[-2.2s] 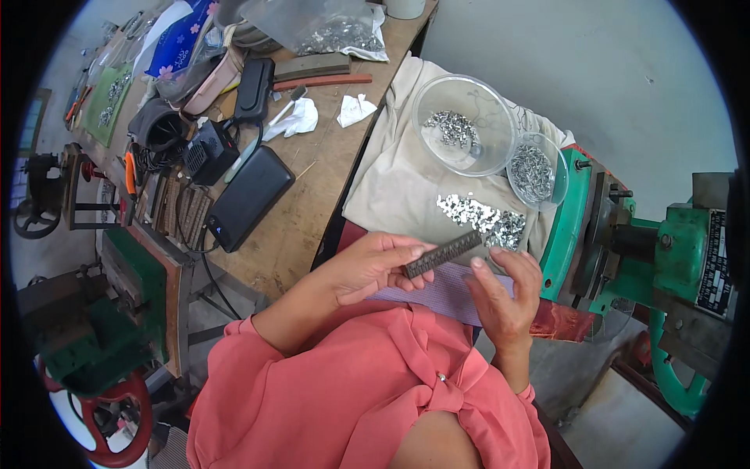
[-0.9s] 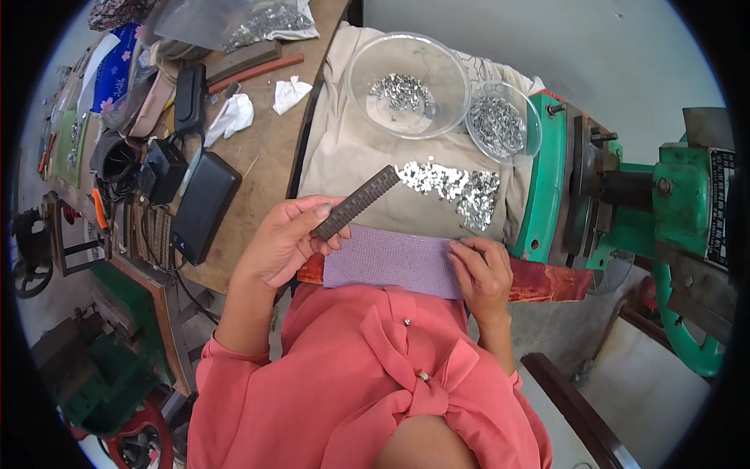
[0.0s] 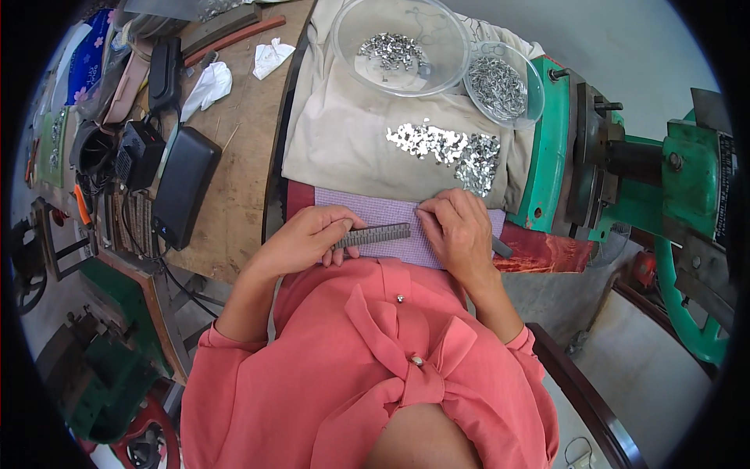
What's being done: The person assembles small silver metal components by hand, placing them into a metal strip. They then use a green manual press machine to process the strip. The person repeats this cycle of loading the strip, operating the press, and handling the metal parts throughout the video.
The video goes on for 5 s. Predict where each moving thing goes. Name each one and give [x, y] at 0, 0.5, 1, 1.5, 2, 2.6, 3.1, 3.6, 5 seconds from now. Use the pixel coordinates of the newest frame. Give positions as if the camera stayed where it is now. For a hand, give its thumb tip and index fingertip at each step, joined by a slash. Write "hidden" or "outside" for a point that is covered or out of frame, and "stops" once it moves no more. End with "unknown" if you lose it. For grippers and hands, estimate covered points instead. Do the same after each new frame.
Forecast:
dark perforated metal strip: [369, 234] [370, 234] [371, 231] [370, 231] [372, 230] [418, 227] [415, 228] [415, 228] [399, 228]
left hand: [349, 221]/[363, 230] [354, 251]/[350, 228] [351, 243]/[349, 222] [353, 243]/[352, 221] [356, 244]/[355, 223] [397, 238]/[403, 215] [387, 213]/[402, 183] [367, 178]/[375, 168] [374, 184]/[374, 175]
right hand: [423, 215]/[427, 210] [414, 213]/[414, 206] [409, 212]/[412, 207] [544, 131]/[556, 131] [531, 130]/[539, 127] [483, 162]/[489, 156] [435, 202]/[432, 168] [454, 213]/[454, 195] [407, 228]/[411, 222]

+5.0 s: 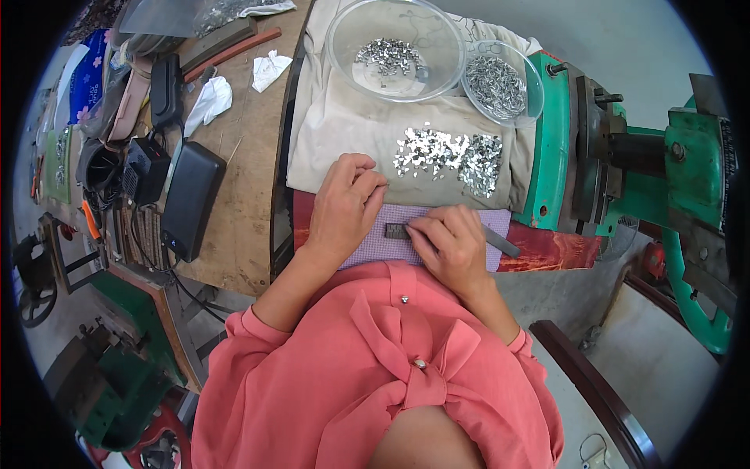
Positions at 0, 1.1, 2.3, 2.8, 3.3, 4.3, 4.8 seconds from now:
dark perforated metal strip: [404, 232] [415, 231] [423, 232] [418, 231] [409, 231] [410, 231] [419, 231]
left hand: [379, 190]/[378, 181] [388, 239]/[385, 225] [398, 239]/[396, 231] [378, 235]/[369, 211] [393, 237]/[393, 226] stops
right hand: [413, 231]/[417, 226] [405, 177]/[410, 169] [422, 196]/[423, 188] [421, 197]/[423, 189] [419, 234]/[422, 226] [422, 229]/[427, 223] [422, 188]/[424, 177]

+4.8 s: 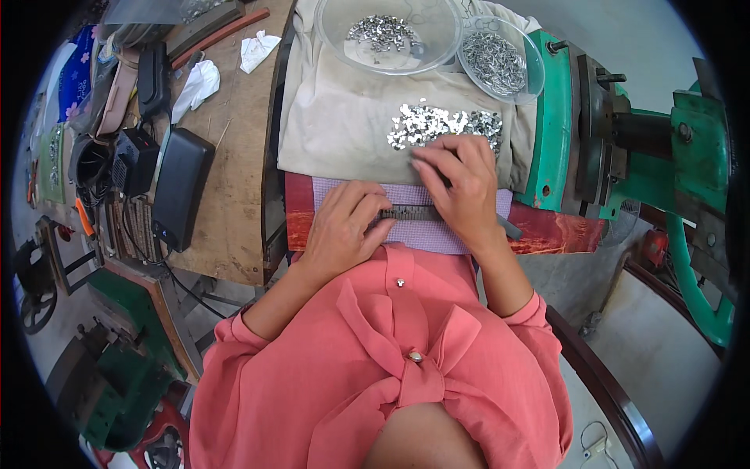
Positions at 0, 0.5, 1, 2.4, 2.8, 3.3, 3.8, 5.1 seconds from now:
dark perforated metal strip: [416, 212] [418, 213] [412, 213] [424, 213] [416, 213] [429, 213] [432, 213] [421, 214]
left hand: [387, 222]/[385, 205] [396, 223]/[395, 209] [393, 218]/[393, 212] [402, 221]/[400, 207] [407, 221]/[405, 208] [407, 224]/[406, 205] [416, 223]/[414, 211] [407, 220]/[405, 212]
right hand: [419, 168]/[421, 156] [410, 155]/[414, 150] [421, 219]/[425, 213] [434, 172]/[438, 165] [426, 219]/[426, 210] [442, 159]/[447, 153] [442, 193]/[446, 187] [427, 221]/[431, 215]

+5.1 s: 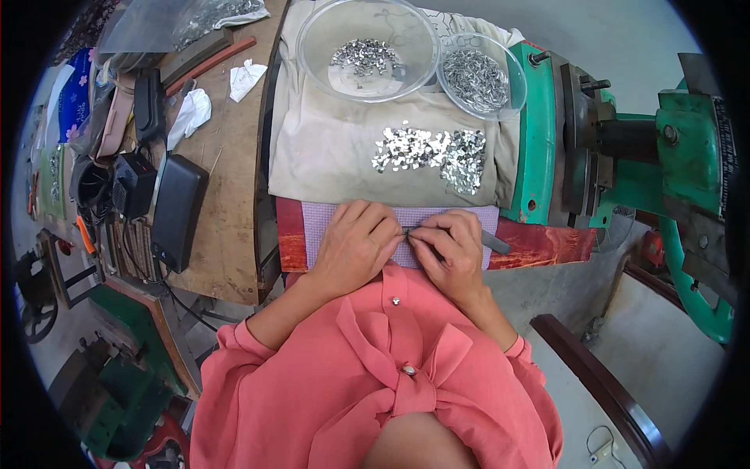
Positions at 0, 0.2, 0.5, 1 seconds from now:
left hand: [396, 240]/[393, 232] [394, 244]/[390, 227] [383, 244]/[376, 225] [402, 244]/[401, 233]
right hand: [416, 240]/[418, 234] [425, 223]/[428, 215] [404, 176]/[407, 169] [397, 170]/[405, 162]

